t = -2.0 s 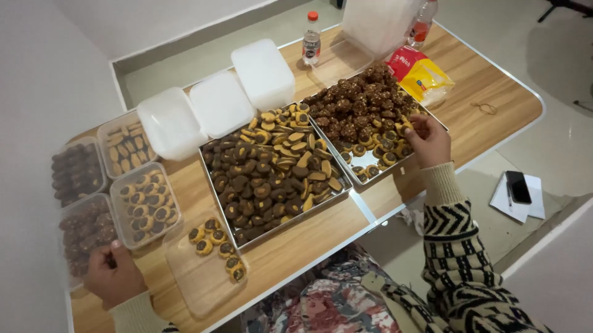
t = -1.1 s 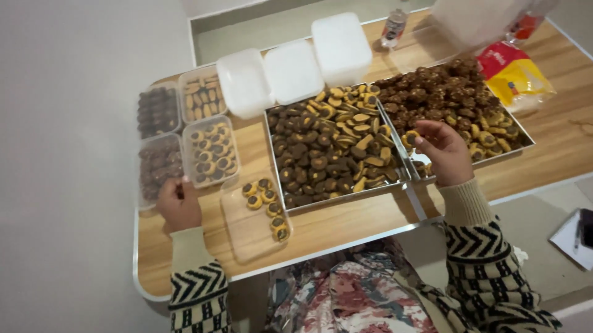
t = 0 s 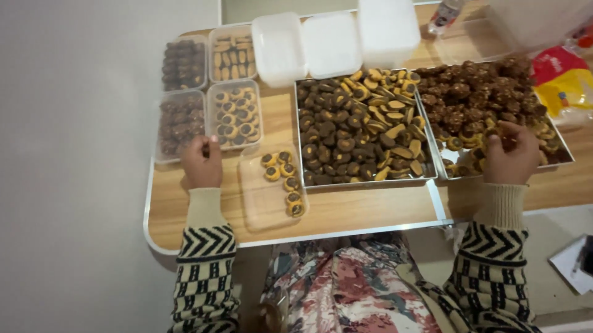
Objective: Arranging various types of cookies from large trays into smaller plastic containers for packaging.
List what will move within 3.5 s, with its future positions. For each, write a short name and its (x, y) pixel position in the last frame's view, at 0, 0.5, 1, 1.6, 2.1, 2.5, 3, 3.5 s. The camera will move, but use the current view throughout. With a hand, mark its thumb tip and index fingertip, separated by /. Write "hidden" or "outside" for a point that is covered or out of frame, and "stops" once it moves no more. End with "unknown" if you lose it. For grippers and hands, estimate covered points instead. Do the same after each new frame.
round yellow cookie with chocolate center: (493, 135) (343, 142) (308, 165) (274, 187) stops
left hand: (212, 136)/(212, 152) (224, 139)/(222, 146) (224, 139)/(223, 148) (222, 138)/(224, 148) (224, 138)/(225, 147) (226, 140)/(226, 146) (219, 139)/(219, 153) (218, 144)/(217, 155)
right hand: (496, 136)/(502, 125) (353, 143)/(346, 137) (275, 192)/(263, 180) (280, 185)/(273, 181) (282, 190)/(280, 192) (329, 161)/(314, 166) (462, 152)/(446, 135) (517, 168)/(505, 155)

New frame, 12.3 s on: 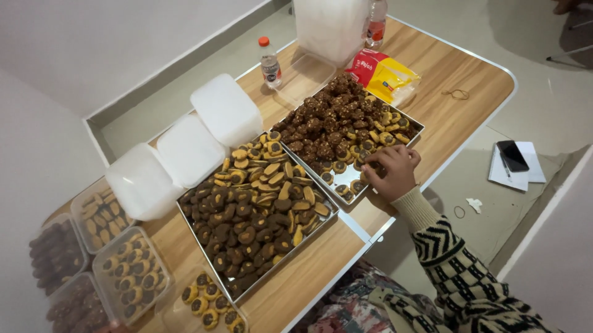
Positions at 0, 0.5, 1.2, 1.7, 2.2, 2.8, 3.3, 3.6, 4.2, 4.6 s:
round yellow cookie with chocolate center: hidden hidden hidden (378, 156) (301, 193) (237, 239) (235, 211) (250, 199) (256, 204) (254, 208)
right hand: (362, 166)/(368, 161) (371, 158)/(374, 155) (370, 161)/(375, 153) (372, 162)/(375, 157) (301, 202)/(300, 183) (240, 250)/(234, 225) (240, 221)/(231, 196) (253, 207)/(244, 184) (259, 214)/(256, 191) (257, 217)/(250, 194)

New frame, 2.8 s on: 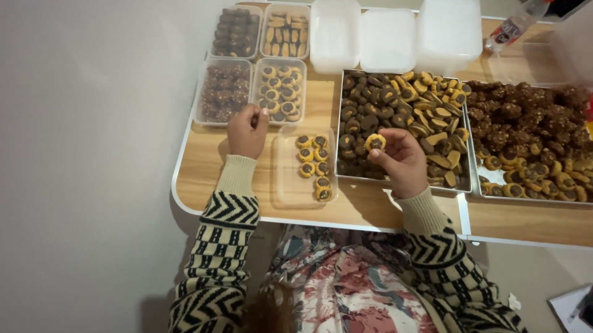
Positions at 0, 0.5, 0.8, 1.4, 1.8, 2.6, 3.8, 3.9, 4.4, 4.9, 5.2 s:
round yellow cookie with chocolate center: (375, 142) (401, 119) (421, 121) (422, 129) (422, 131) (425, 132) (422, 130) (422, 129) (431, 125) (381, 130) (315, 154)
right hand: (371, 152)/(383, 131) (395, 131)/(408, 107) (413, 131)/(425, 107) (411, 140)/(428, 121) (411, 141)/(426, 119) (412, 142)/(424, 118) (413, 141)/(422, 118) (412, 140)/(421, 117) (418, 136)/(429, 114) (378, 141)/(387, 116) (319, 170)/(311, 153)

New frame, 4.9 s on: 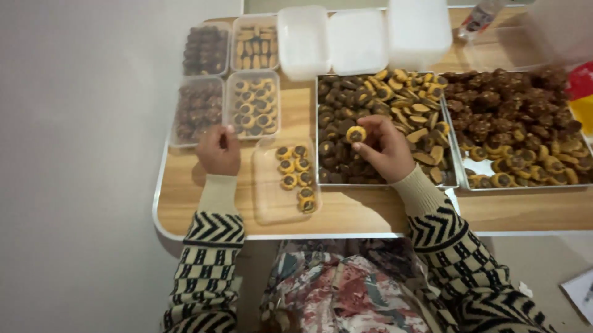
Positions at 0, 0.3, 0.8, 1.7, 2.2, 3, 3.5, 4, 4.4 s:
round yellow cookie with chocolate center: (356, 135) (294, 167) (288, 195) (289, 198) stops
left hand: (229, 127)/(229, 134) (235, 127)/(236, 137) (239, 126)/(238, 137) (238, 125)/(237, 137) (241, 126)/(239, 137) stops
right hand: (356, 146)/(361, 120) (299, 182)/(290, 166) (296, 202)/(286, 193) (293, 199)/(291, 201) (302, 180)/(304, 185) (291, 176)/(285, 175) (296, 168)/(293, 161) (299, 187)/(301, 188) (315, 195)/(311, 193)

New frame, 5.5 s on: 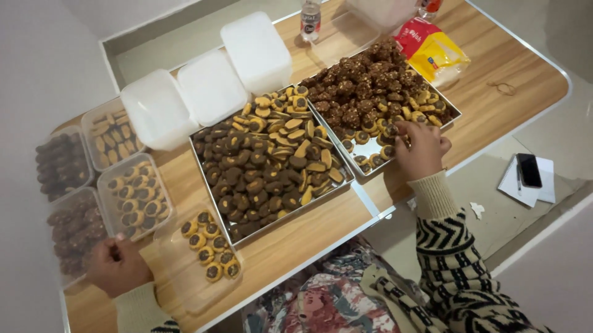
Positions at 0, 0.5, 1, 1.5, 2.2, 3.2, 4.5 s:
round yellow cookie with chocolate center: hidden (393, 149) (387, 150) (385, 152) (415, 115) (302, 181) (215, 264)
left hand: (117, 236)/(125, 250) (113, 235)/(124, 252) (114, 239)/(122, 250) (115, 239)/(121, 253) (115, 240)/(116, 245) (124, 232)/(131, 239) (128, 226)/(135, 234)
right hand: (400, 137)/(395, 126) (381, 150)/(389, 140) (381, 152)/(389, 146) (379, 152)/(389, 150) (411, 128)/(422, 107) (306, 189)/(307, 166) (223, 274)/(220, 268)

